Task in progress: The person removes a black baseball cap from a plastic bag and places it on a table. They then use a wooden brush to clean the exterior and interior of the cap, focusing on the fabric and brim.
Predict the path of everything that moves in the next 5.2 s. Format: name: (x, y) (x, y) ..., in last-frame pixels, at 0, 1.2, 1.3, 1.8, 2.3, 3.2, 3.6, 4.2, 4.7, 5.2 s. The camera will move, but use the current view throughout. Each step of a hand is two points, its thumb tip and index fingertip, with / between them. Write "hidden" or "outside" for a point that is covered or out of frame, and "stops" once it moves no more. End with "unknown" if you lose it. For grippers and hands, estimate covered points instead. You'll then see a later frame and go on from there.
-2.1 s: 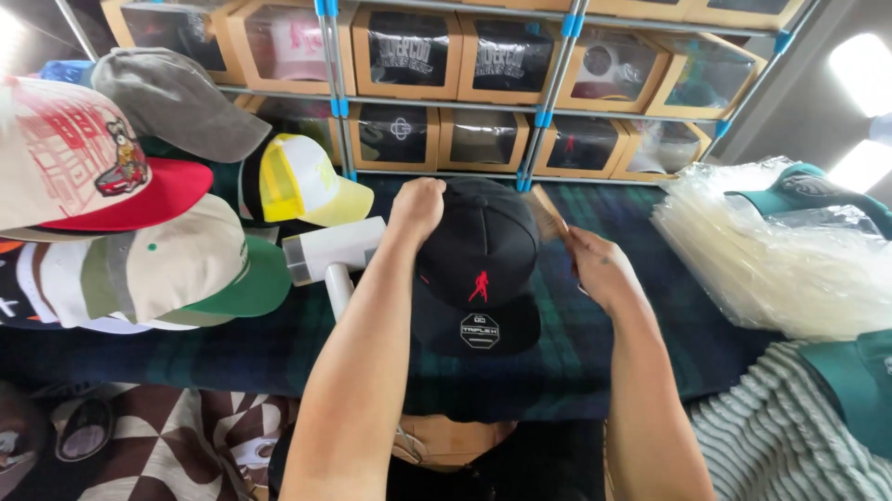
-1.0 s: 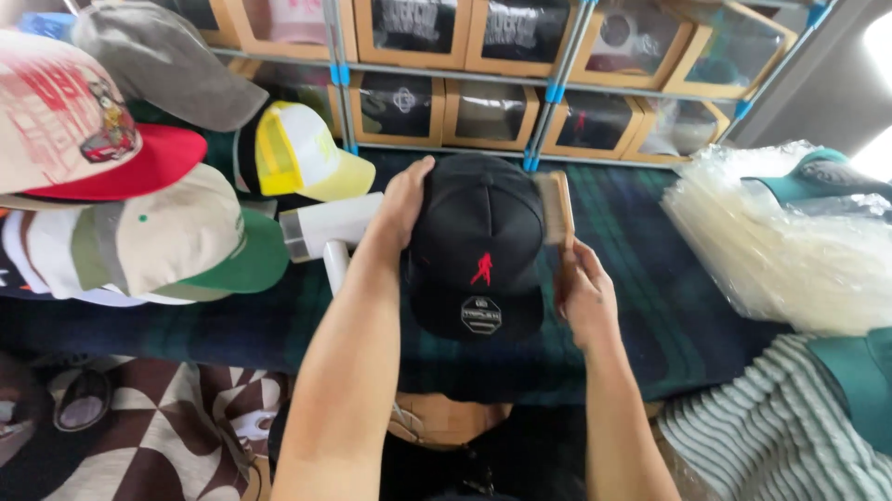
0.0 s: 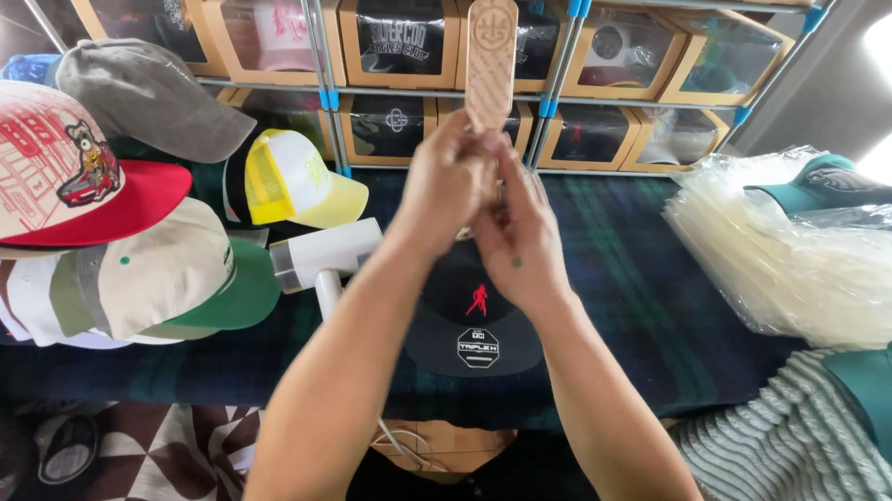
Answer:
black baseball cap with red logo: (474, 295) (463, 259) (462, 260) (460, 263) (463, 259) (471, 265) (470, 264) (474, 265) (475, 268) (475, 277)
wooden brush: (489, 90) (429, 172) (465, 142) (438, 162) (409, 196) (388, 235) (379, 268) (446, 183) (408, 215) (441, 178)
left hand: (501, 134)/(504, 113) (409, 168)/(404, 179) (448, 142)/(446, 138) (423, 159)/(418, 171) (402, 188)/(390, 211) (374, 297)/(370, 302) (372, 290)/(375, 289) (422, 203)/(429, 186) (390, 247)/(389, 226) (415, 192)/(417, 197)
right hand: (475, 203)/(499, 149) (485, 250)/(482, 226) (485, 250)/(485, 226) (483, 250)/(482, 228) (493, 245)/(487, 226) (484, 170)/(480, 176) (485, 175)/(479, 181) (482, 176)/(477, 177) (523, 182)/(500, 179) (513, 179)/(504, 193)

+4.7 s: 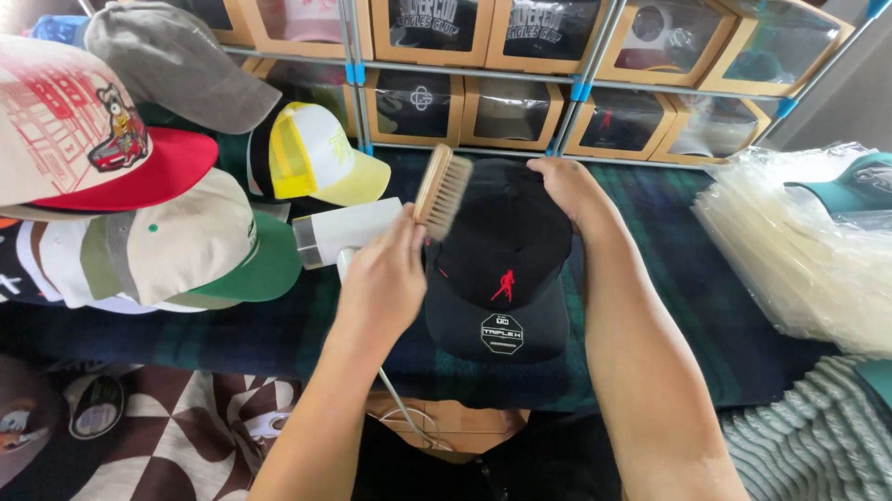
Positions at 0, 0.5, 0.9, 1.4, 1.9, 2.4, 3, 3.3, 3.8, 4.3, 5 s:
wooden brush: (438, 199) (472, 161) (430, 158) (490, 87) (485, 126) (583, 219) (587, 195) (624, 197) (443, 285) (630, 307) (567, 210)
left hand: (418, 231)/(417, 209) (445, 175)/(446, 180) (410, 185)/(402, 194) (482, 117)/(466, 122) (459, 183)/(456, 172) (441, 310)/(409, 278) (446, 313)/(431, 286) (438, 318)/(431, 288) (410, 335)/(434, 303) (448, 345)/(434, 305) (450, 346)/(435, 306)
right hand: (555, 170)/(530, 166) (547, 167)/(536, 181) (570, 173)/(552, 176) (570, 165)/(568, 148) (523, 181)/(512, 135) (578, 220)/(580, 236) (618, 227)/(608, 212) (636, 243)/(644, 220) (484, 315)/(479, 299) (653, 350)/(667, 329) (583, 243)/(577, 246)

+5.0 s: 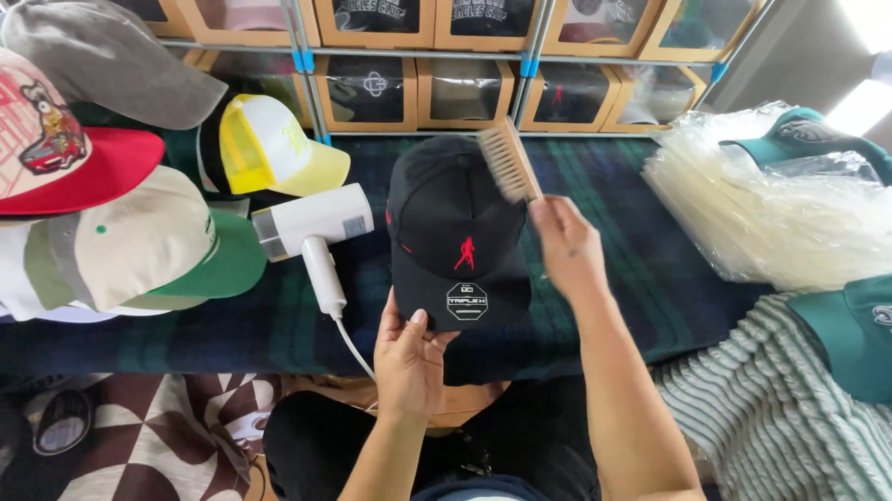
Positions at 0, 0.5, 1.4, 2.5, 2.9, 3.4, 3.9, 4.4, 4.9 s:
black baseball cap with red logo: (459, 231) (458, 230) (462, 227) (451, 138) (481, 140) (467, 205) (462, 235) (466, 250) (434, 230)
wooden brush: (516, 170) (599, 218) (590, 239) stops
white curved cap insert: hidden hidden hidden hidden hidden hidden (428, 236) (444, 243) (479, 215)
left hand: (420, 313)/(404, 279) (416, 313)/(387, 277) (408, 222)/(385, 221) (408, 157)/(397, 149) (418, 163)/(411, 163) (437, 290)/(431, 278) (416, 278)/(410, 263) (422, 284)/(415, 269) (391, 264)/(390, 254)
right hand: (537, 204)/(532, 209) (610, 252)/(609, 235) (527, 197)/(496, 202) (508, 128)/(498, 135) (560, 125)/(547, 109) (458, 207)/(439, 202) (451, 246)/(433, 210) (434, 238)/(437, 229) (491, 233)/(489, 225)

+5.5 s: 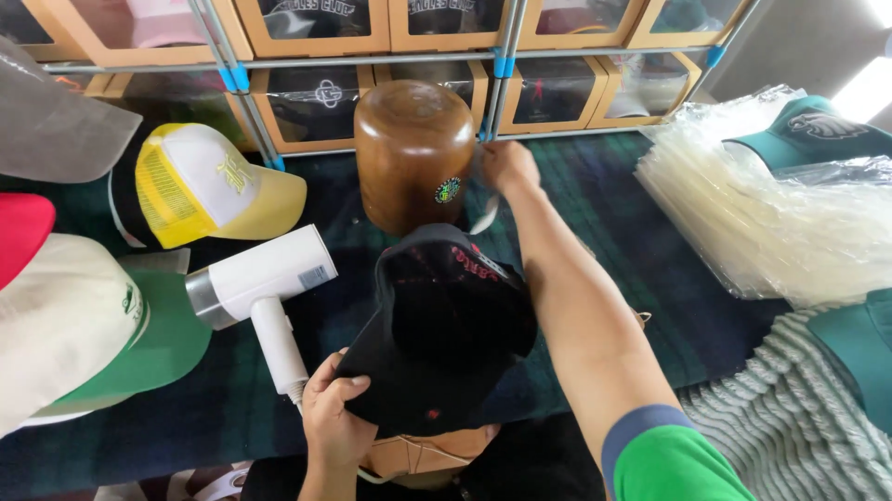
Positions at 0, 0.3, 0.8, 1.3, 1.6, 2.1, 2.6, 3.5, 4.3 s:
black baseball cap with red logo: (439, 331) (442, 331) (441, 326) (457, 314) (443, 301) (442, 298) (457, 268) (439, 290) (461, 269)
wooden brush: (576, 294) (572, 279) (567, 261) (602, 275) (487, 330) (408, 281) (389, 328) (442, 245) (379, 357)
white curved cap insert: (485, 209) (454, 212) (454, 212) (454, 212) hidden hidden hidden hidden hidden
left hand: (364, 384)/(351, 387) (364, 376)/(360, 368) (363, 340)/(353, 335) (410, 347)/(397, 328) (425, 349)/(400, 310) (423, 341)/(400, 299) (411, 337)/(382, 302) (424, 334)/(401, 297) (422, 339)/(400, 302)
right hand: (487, 154)/(478, 149) (496, 164)/(492, 155) (561, 287)/(595, 245) (618, 301)/(634, 272) (514, 349)/(514, 331) (448, 295)/(455, 274) (420, 336)/(438, 323) (464, 264)/(492, 261) (413, 362)/(431, 349)

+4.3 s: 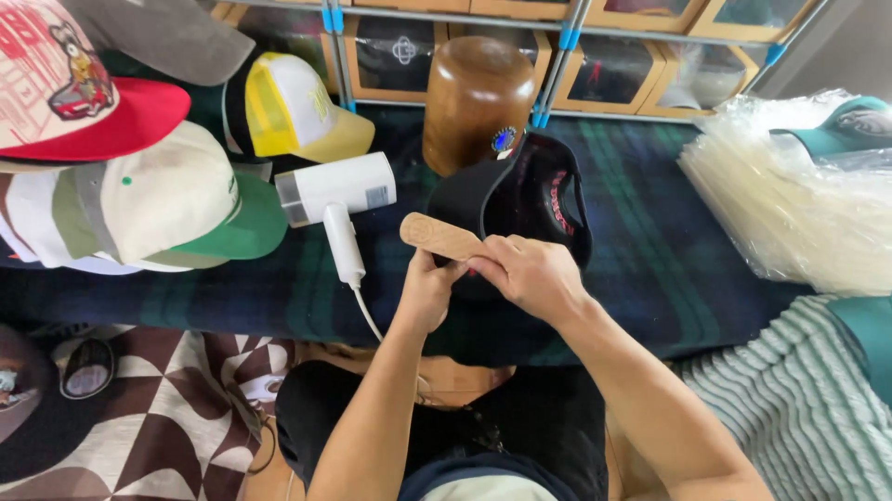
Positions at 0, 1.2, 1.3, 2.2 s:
wooden brush: (449, 241) (519, 226) (518, 241) (499, 276)
left hand: (470, 263)/(454, 231) (467, 254)/(454, 227) (450, 219)/(457, 215) (436, 220)/(445, 226)
right hand: (470, 259)/(486, 253) (537, 255)/(545, 256) (535, 267)/(545, 259) (523, 295)/(539, 295)

